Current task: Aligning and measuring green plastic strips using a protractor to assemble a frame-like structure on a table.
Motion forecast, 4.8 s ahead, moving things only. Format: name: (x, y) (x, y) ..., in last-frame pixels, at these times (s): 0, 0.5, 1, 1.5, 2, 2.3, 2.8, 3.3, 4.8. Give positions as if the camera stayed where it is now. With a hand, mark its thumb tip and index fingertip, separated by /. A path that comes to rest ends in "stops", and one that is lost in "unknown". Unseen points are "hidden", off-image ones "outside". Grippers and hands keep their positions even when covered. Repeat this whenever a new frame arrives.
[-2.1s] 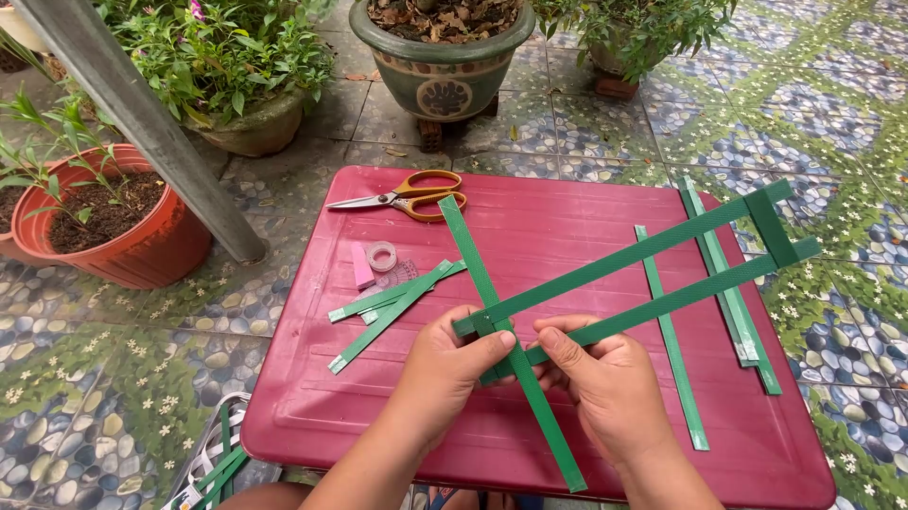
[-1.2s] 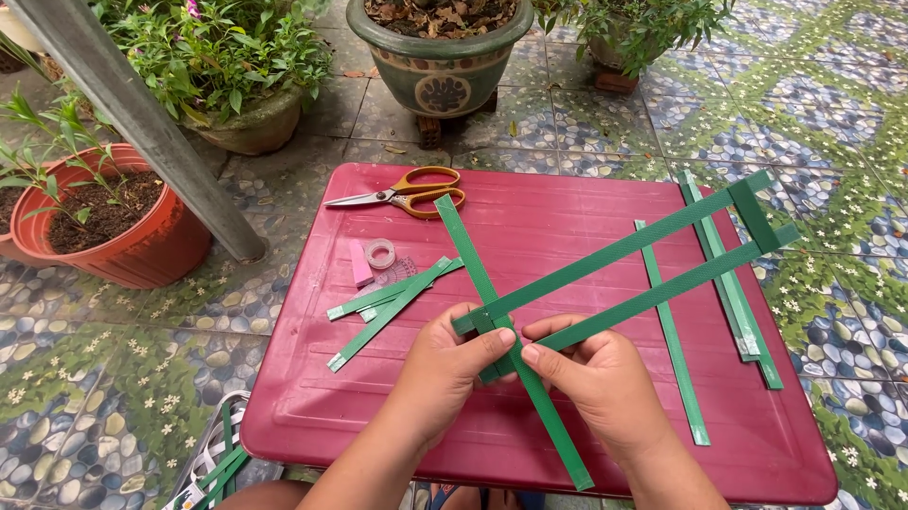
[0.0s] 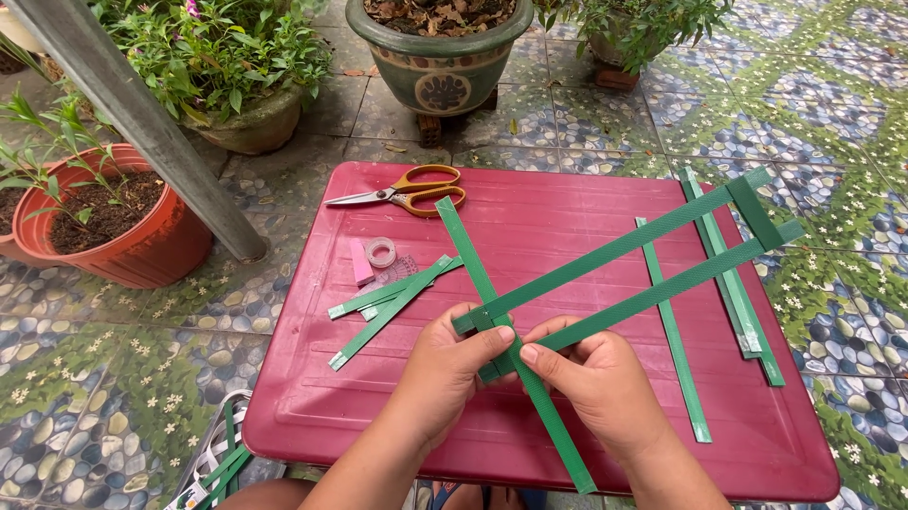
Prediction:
green rectangular strip frame: (619, 246) (636, 244) (650, 256) (643, 251) (636, 250) (632, 251) (619, 255) (629, 247) (542, 250)
green plastic cross strip: (515, 346) (510, 336) (509, 328) (509, 331) (509, 334) (510, 336) (511, 339) (515, 339) (528, 353)
left hand: (511, 331)/(497, 323) (509, 330)/(496, 323) (509, 327)/(500, 322) (511, 329)/(503, 322) (510, 328)/(502, 323) (510, 328)/(502, 323) (511, 329)/(505, 323) (516, 333)/(502, 334) (531, 347)/(528, 345)
right hand: (523, 350)/(523, 345) (522, 352)/(522, 343) (522, 355)/(525, 345) (523, 352)/(522, 348) (524, 347)/(522, 350) (525, 348)/(523, 351) (523, 347)/(522, 350) (524, 355)/(523, 358) (557, 365)/(560, 364)

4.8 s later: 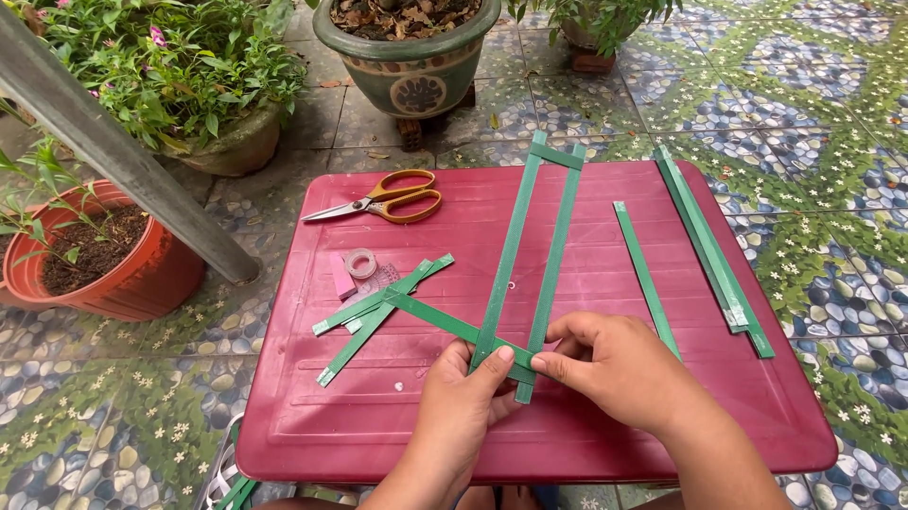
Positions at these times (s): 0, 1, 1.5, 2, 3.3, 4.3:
green rectangular strip frame: (512, 248) (507, 269) (506, 272) (498, 301) (479, 299) (485, 301)
green plastic cross strip: (508, 353) (516, 357) (518, 361) (529, 376) (518, 370) (516, 369)
left hand: (509, 347)/(507, 344) (519, 354)/(517, 353) (523, 360)/(523, 354) (545, 418)/(537, 426) (512, 422)/(491, 336) (456, 365)/(464, 333)
right hand: (537, 362)/(541, 360) (543, 350)/(541, 296) (544, 355)/(528, 330) (547, 365)/(531, 350) (540, 371)/(528, 330) (555, 366)/(540, 341)

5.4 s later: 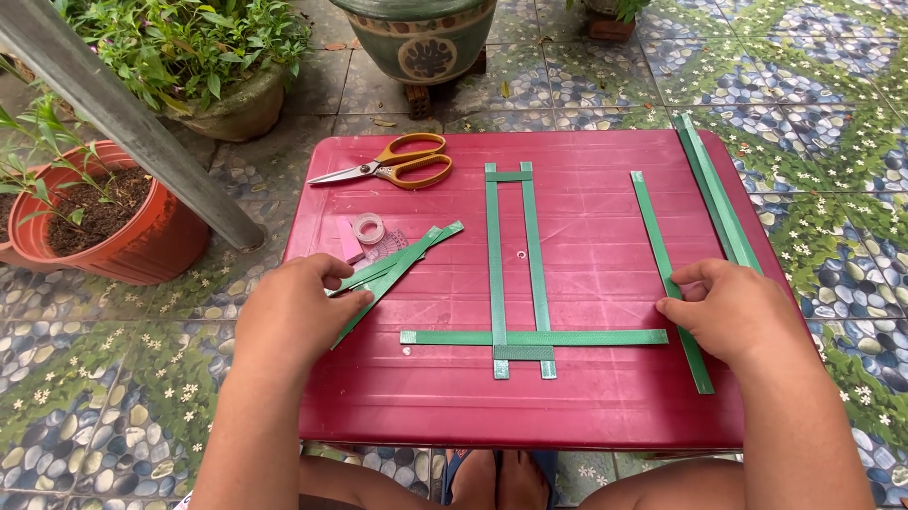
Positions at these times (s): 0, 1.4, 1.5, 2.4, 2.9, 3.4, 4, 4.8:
left hand: (364, 296)/(348, 277) (367, 301)/(366, 281) (367, 301)/(367, 283) (364, 297)/(364, 281) (363, 297)/(363, 278) (360, 298)/(364, 279) (367, 296)/(367, 280) (370, 298)/(372, 282)
right hand: (664, 305)/(677, 287) (665, 268)/(654, 258) stops

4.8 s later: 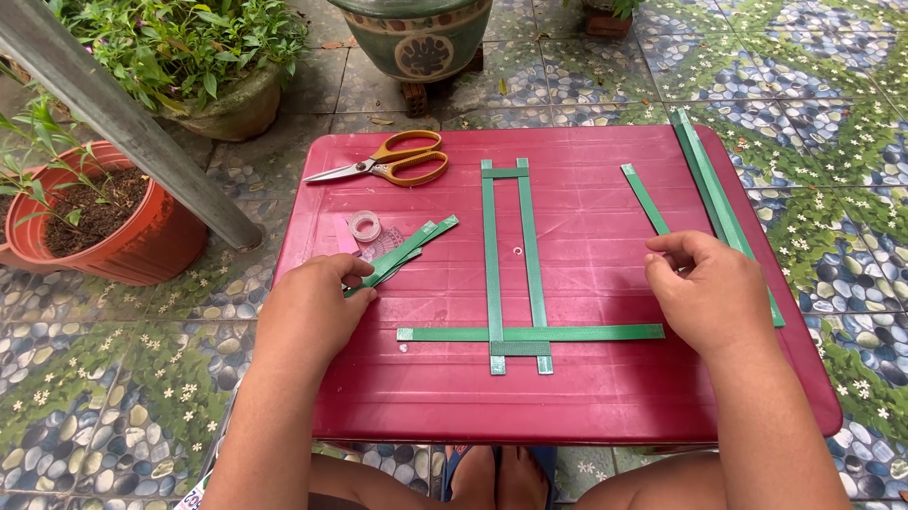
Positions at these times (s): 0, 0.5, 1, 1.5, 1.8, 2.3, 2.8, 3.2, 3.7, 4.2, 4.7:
clear plastic protractor: (386, 241) (386, 241) (386, 241) (386, 241) (386, 241) (396, 241) (390, 237) (477, 255) (522, 264) (510, 278) hidden
short green plastic strip: (392, 256) (392, 257) (396, 254) (403, 253) (401, 254) (406, 257) (405, 271) (407, 270) (410, 270) (400, 248) (386, 249)
short green plastic strip: (380, 269) (379, 269) (383, 266) (384, 264) (389, 261) (389, 261) (394, 293) (400, 289) (408, 283) (397, 262) (372, 276)
short green plastic strip: (403, 264) (403, 261) (403, 262) (409, 257) (411, 258) hidden hidden hidden hidden hidden (354, 278)
left hand: (368, 295)/(370, 279) (361, 294)/(357, 275) (370, 271)/(363, 255) (396, 278)/(369, 255) (401, 271)/(362, 254) (394, 275)/(376, 235) (364, 242)/(378, 228) (459, 268)/(464, 250) (422, 288)/(417, 265) (398, 264)/(400, 242) (445, 383)/(466, 342)
right hand: (658, 262)/(648, 254) (656, 261)/(645, 253) (640, 262)/(631, 255) (633, 265)/(630, 252) (632, 265)/(624, 256) (628, 268)/(621, 261) (626, 268)/(619, 262) (556, 294)/(551, 274) (539, 286)/(534, 284) (541, 292)/(533, 290) (461, 358)/(485, 379)

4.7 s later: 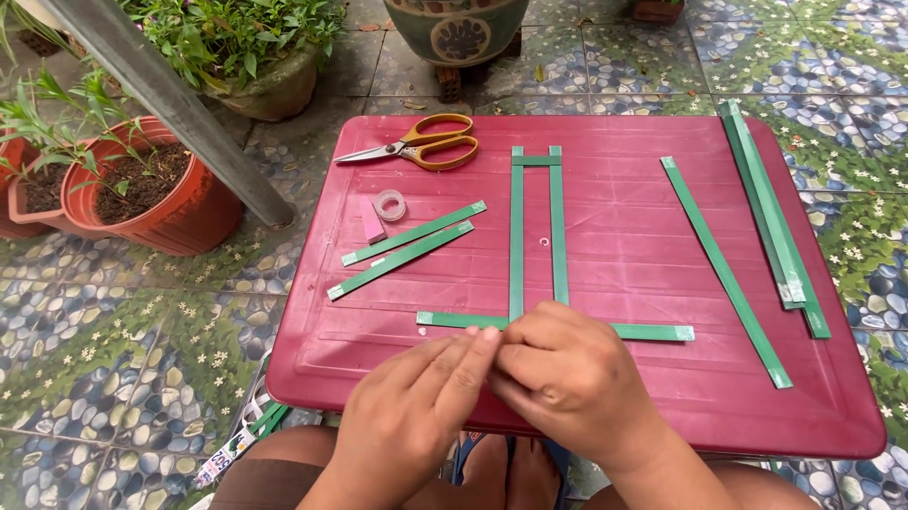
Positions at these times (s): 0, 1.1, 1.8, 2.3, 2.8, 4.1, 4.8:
green plastic cross strip: (504, 323) (504, 323) (504, 323) (504, 323) (504, 323) (540, 313) (550, 323)
left hand: (467, 370)/(491, 331) (447, 365)/(473, 344) (448, 366)/(474, 343) (441, 360)/(472, 338) stops
right hand: (485, 347)/(508, 370) (533, 368)/(529, 350) (530, 368)/(523, 329) (528, 365)/(526, 334) (530, 376)/(526, 329) (559, 358)/(546, 331) (543, 382)/(538, 336)

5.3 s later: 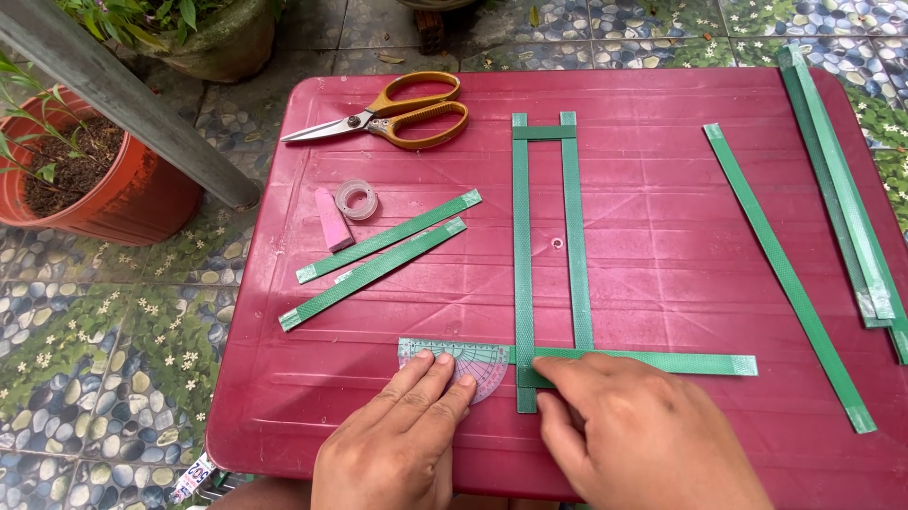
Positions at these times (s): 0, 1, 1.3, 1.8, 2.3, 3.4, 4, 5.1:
clear plastic protractor: (460, 364) (457, 365) (457, 365) (501, 400) (623, 265) (677, 278) (682, 310) (675, 321)
left hand: (432, 408)/(471, 376) (435, 410)/(470, 378) (432, 412)/(469, 377) (460, 422)/(488, 393) (510, 354)/(495, 365) (495, 351)/(482, 370) (496, 350)/(479, 367) (496, 353)/(477, 377)
right hand: (548, 399)/(542, 364) (517, 416)/(492, 377) (522, 400)/(505, 369) (512, 399)/(504, 388) (637, 314)/(644, 328) (723, 291)/(713, 290) (720, 313)/(702, 308) (712, 321)/(693, 305)

